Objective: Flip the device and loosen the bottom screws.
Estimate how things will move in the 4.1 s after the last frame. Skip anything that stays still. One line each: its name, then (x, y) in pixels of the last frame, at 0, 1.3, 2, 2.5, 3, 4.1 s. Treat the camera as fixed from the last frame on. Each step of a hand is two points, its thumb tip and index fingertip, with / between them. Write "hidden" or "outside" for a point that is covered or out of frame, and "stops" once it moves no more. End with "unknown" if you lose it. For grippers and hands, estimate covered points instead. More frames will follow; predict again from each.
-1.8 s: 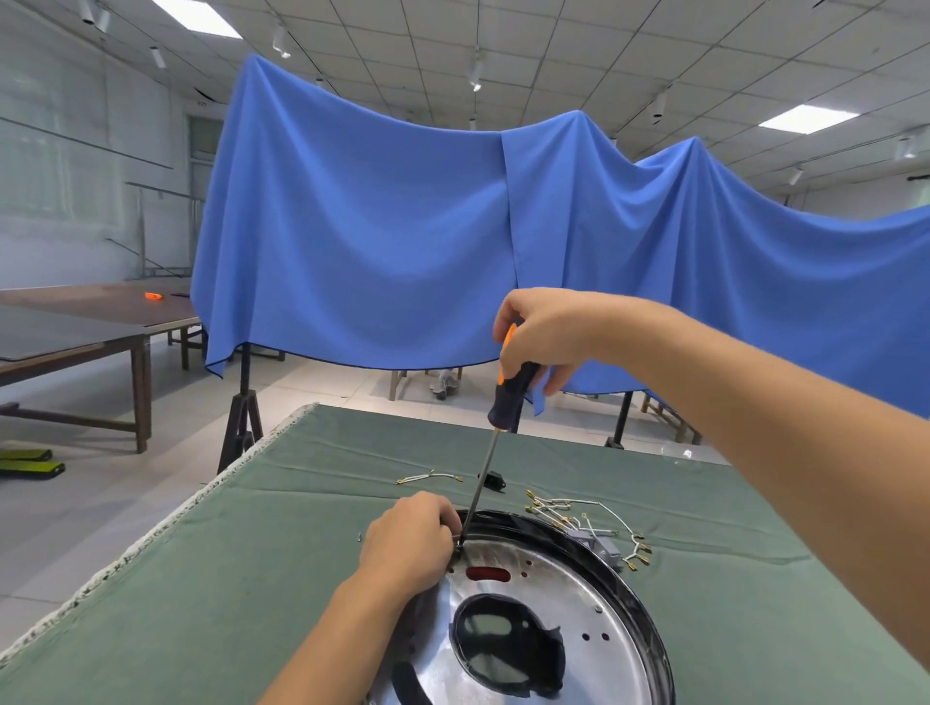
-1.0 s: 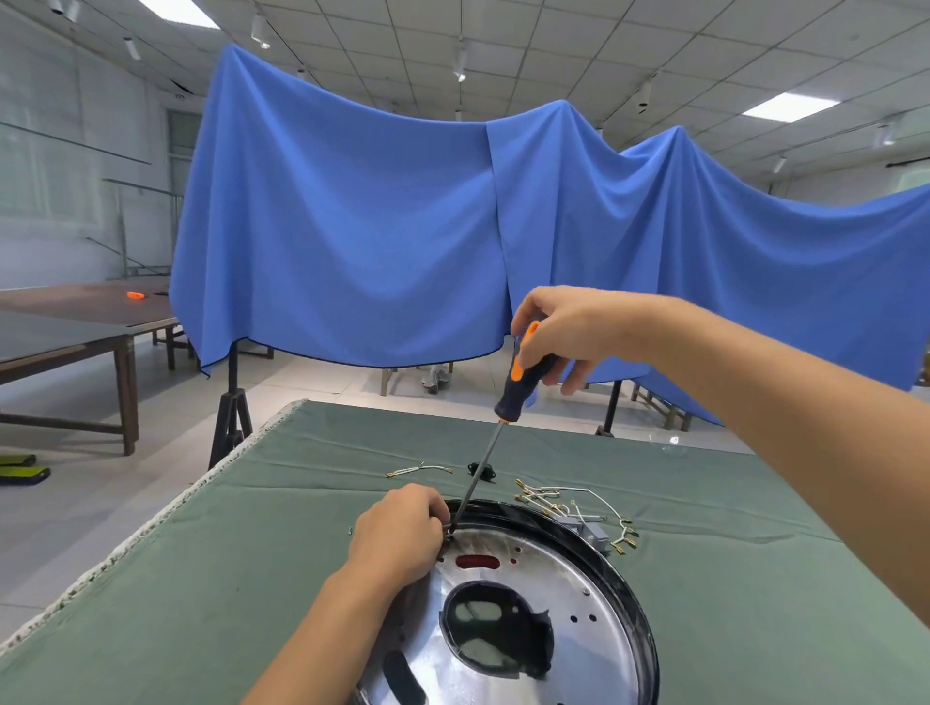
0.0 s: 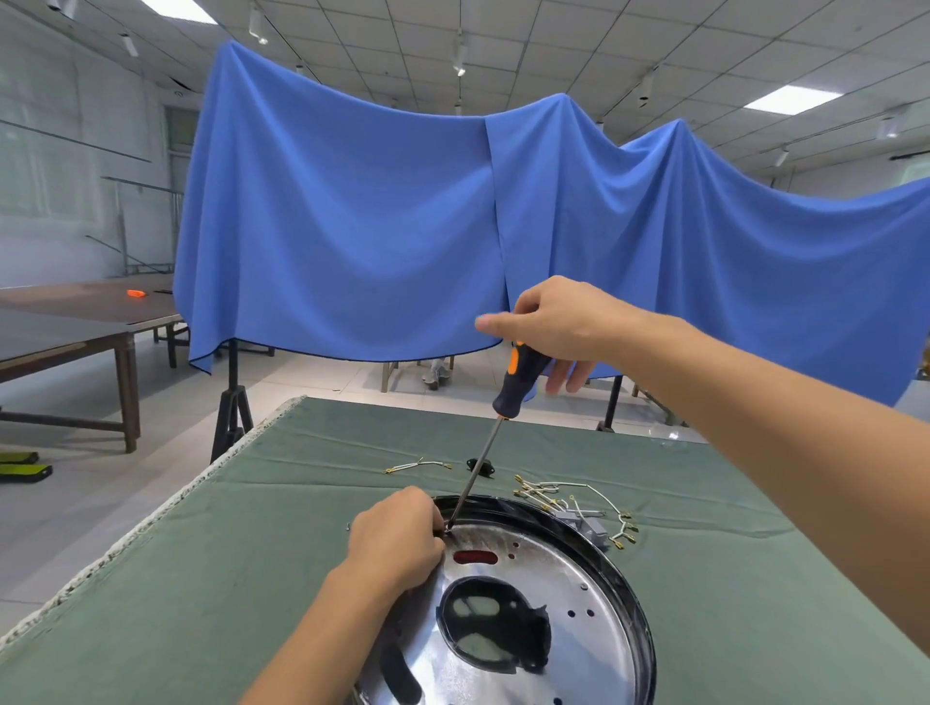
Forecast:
black and orange screwdriver: (511, 395) (515, 402) (502, 388) (516, 388) (504, 484) (473, 506)
left hand: (430, 530)/(435, 522) (439, 528)/(447, 506) (437, 528)/(445, 515) (448, 522)/(461, 504) (440, 511)/(448, 507) (315, 517)/(321, 512)
right hand: (489, 328)/(514, 342) (519, 338)/(529, 339) (502, 315)/(514, 311) (542, 340)/(548, 350) (495, 474)/(501, 471) (468, 540)/(477, 519)

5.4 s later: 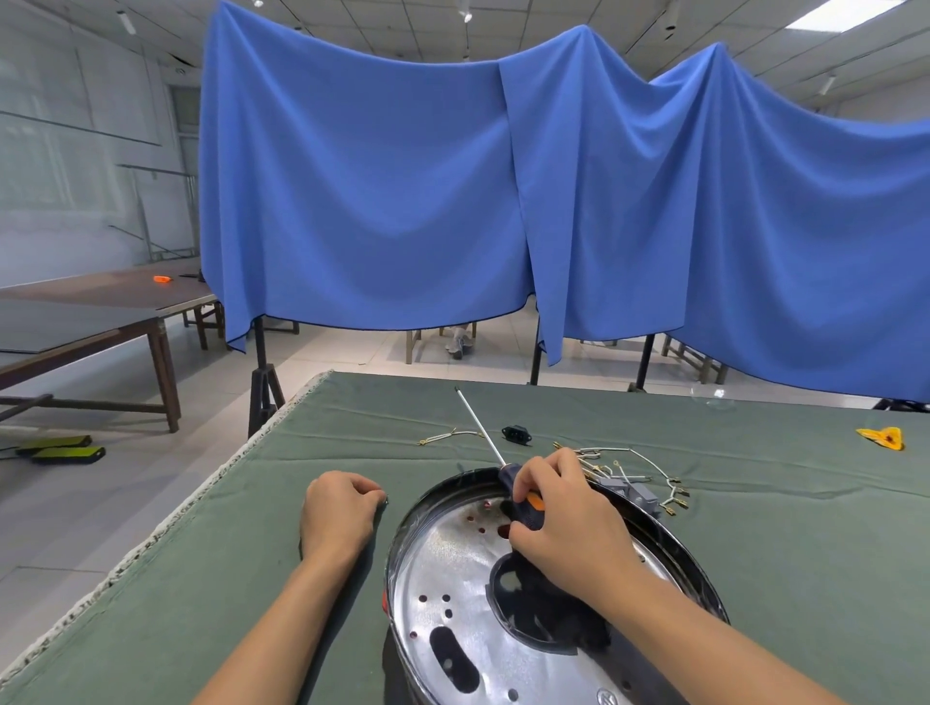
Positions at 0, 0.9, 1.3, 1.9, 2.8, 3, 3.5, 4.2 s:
black and orange screwdriver: (516, 481) (547, 462) (599, 411) (641, 428) (623, 425) (630, 422) (603, 397) (591, 404)
red rice cooker body with round metal bottom plate: (549, 599) (552, 600) (547, 595) (546, 600) (520, 604) (518, 599) (510, 600) (519, 603)
left hand: (380, 497)/(384, 503) (443, 444)/(466, 442) (460, 485)/(459, 470) (416, 514)/(415, 510) (404, 483)/(407, 485) (455, 484)/(473, 462) (455, 492)/(473, 485) (452, 504)/(470, 509)
right hand: (510, 518)/(516, 496) (561, 469)/(534, 454) (630, 448)/(577, 398) (614, 429)/(630, 432) (597, 425)/(596, 428) (613, 415)/(615, 432) (586, 393)/(603, 421) (575, 402)/(592, 434)

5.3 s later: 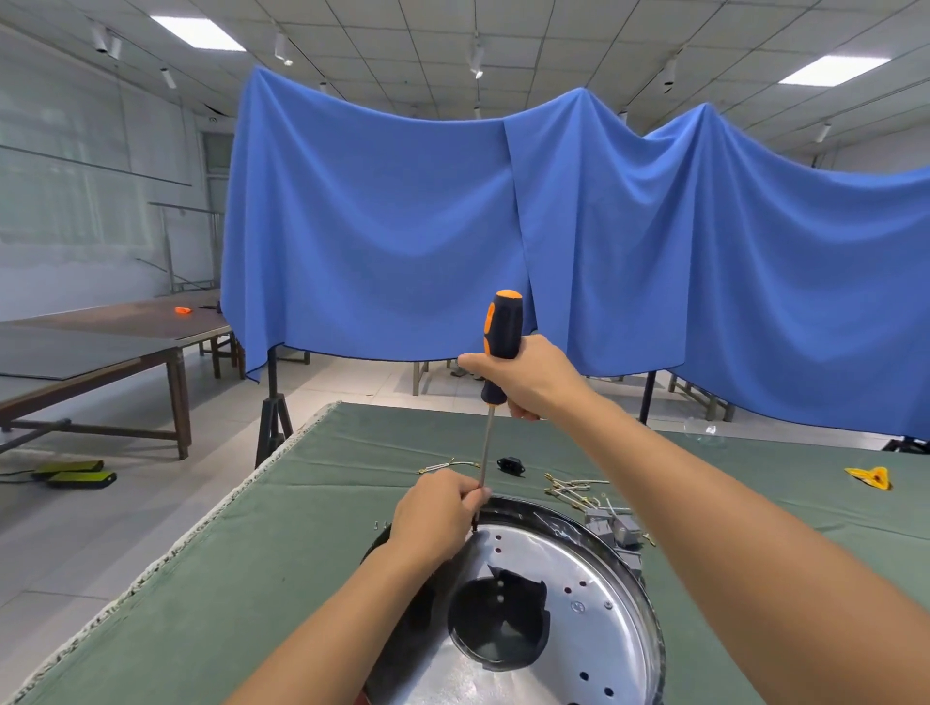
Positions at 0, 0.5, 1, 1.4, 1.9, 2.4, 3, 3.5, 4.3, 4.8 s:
black and orange screwdriver: (497, 371) (502, 386) (490, 383) (498, 385) (490, 385) (502, 385) (497, 390) (514, 390) (505, 386) (503, 389)
left hand: (487, 484)/(476, 519) (489, 488)/(474, 524) (465, 510)/(480, 503) (462, 514)/(469, 518) (458, 514)/(466, 523) (456, 521)/(466, 527) (448, 522)/(472, 529) (454, 522)/(468, 523) (451, 511)/(471, 509) (447, 516)/(472, 511)
right hand: (461, 357)/(494, 387) (506, 322)/(509, 328) (471, 336)/(495, 338) (486, 325)/(509, 339) (477, 326)/(493, 339) (495, 326)/(508, 335) (488, 343)/(498, 340) (495, 342)/(520, 344) (483, 308)/(513, 328) (497, 313)/(497, 319)

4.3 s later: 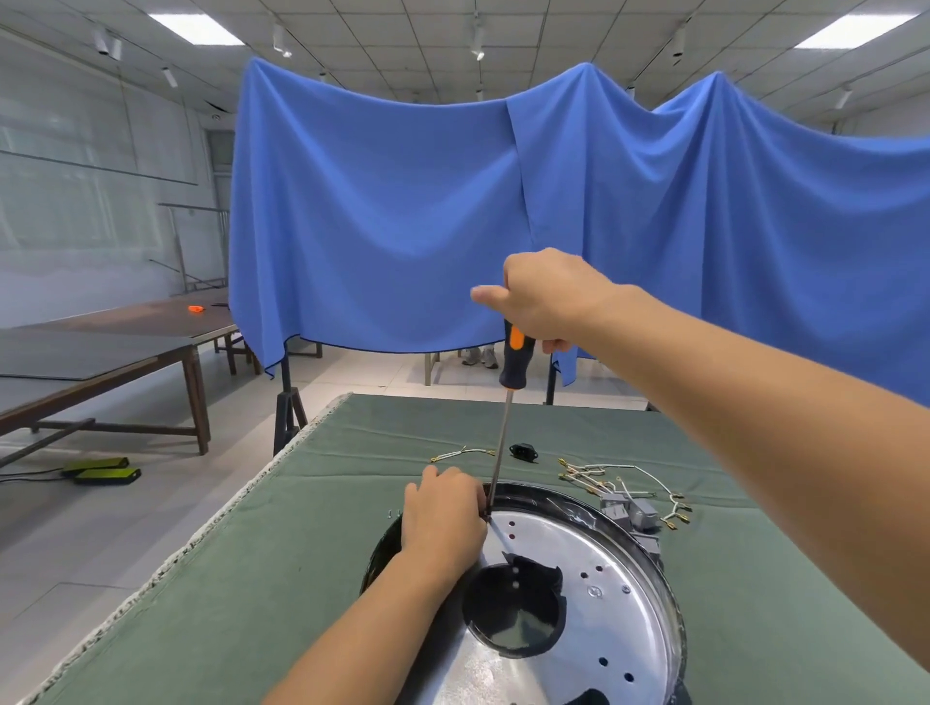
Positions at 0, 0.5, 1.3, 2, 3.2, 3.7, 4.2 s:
black and orange screwdriver: (513, 371) (511, 374) (518, 373) (520, 374) (490, 374) (499, 377) (514, 375)
right hand: (487, 291)/(519, 311) (502, 296)/(502, 303) (508, 315)/(513, 320) (496, 305)/(517, 305) (475, 326)/(468, 311) (465, 297)/(488, 312) (505, 320)/(502, 293)

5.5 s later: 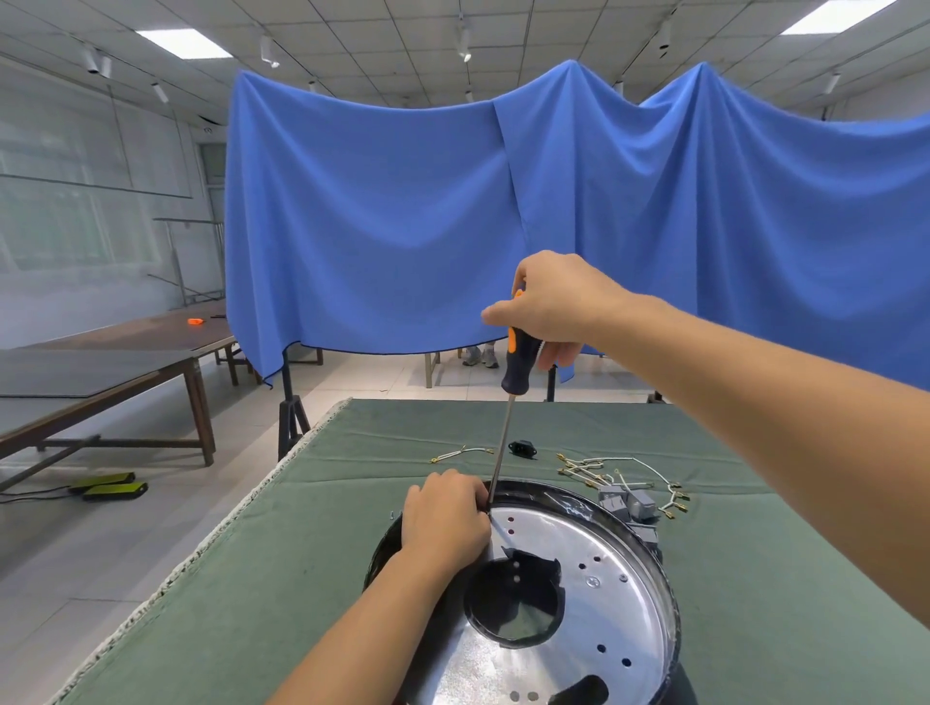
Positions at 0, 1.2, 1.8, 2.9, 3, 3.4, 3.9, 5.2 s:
black and orange screwdriver: (517, 375) (526, 443) (495, 500) (490, 504) stops
left hand: (477, 501)/(489, 493) (466, 469)/(462, 477) (467, 462)/(470, 465) (374, 500)/(379, 496) (368, 506)/(372, 500) (369, 507)/(378, 504) (369, 500)/(373, 499) (369, 518)/(384, 520)
right hand: (493, 316)/(516, 318) (521, 438)/(541, 429) (492, 524)/(488, 483) (487, 534)/(484, 493) stops

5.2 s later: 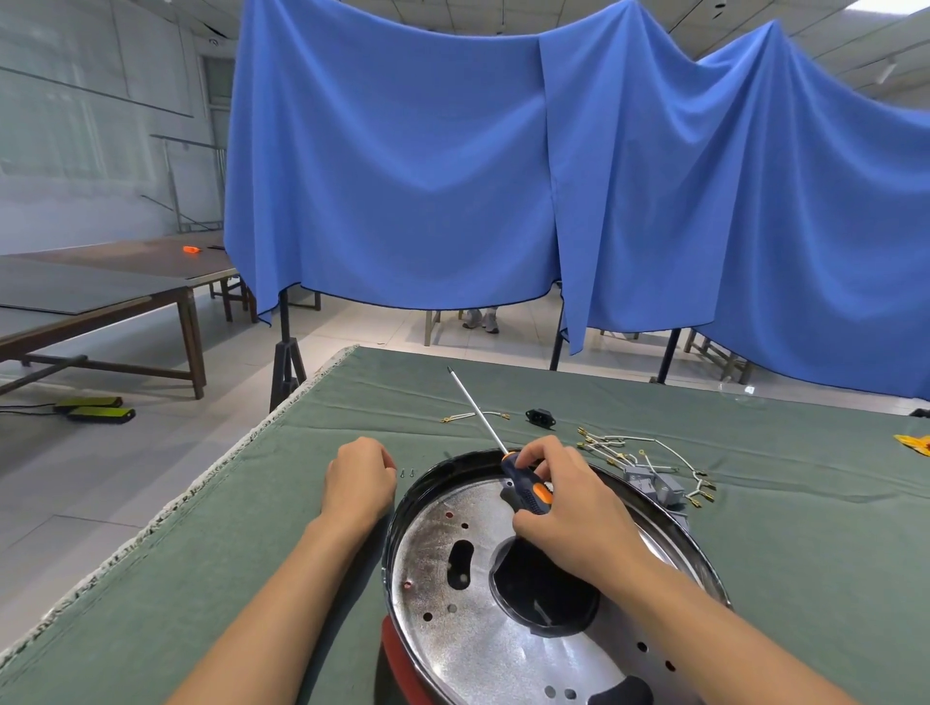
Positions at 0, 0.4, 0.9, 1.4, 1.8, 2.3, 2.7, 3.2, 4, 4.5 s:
black and orange screwdriver: (520, 477) (521, 475) (583, 419) (641, 413) (691, 455) (657, 458) (680, 451) (635, 365) (627, 370) (627, 373)
red rice cooker body with round metal bottom plate: (548, 584) (549, 584) (552, 583) (552, 593) (545, 590) (549, 604) (544, 600) (536, 602) (542, 603) (544, 604)
left hand: (378, 473)/(393, 476) (373, 458)/(380, 444) (485, 437)/(499, 433) (458, 464)/(471, 447) (426, 471)/(432, 470) (501, 469)/(492, 458) (452, 466)/(457, 465) (469, 474)/(475, 445) (496, 491)/(509, 479) (489, 498)/(507, 490)
right hand: (514, 512)/(514, 465) (515, 512)/(516, 468) (588, 434)/(557, 435) (607, 426)/(628, 410) (657, 454)/(659, 429) (626, 460)/(631, 445) (649, 455)/(654, 442) (604, 349)/(632, 395) (604, 361)/(620, 407) (603, 361)/(616, 399)

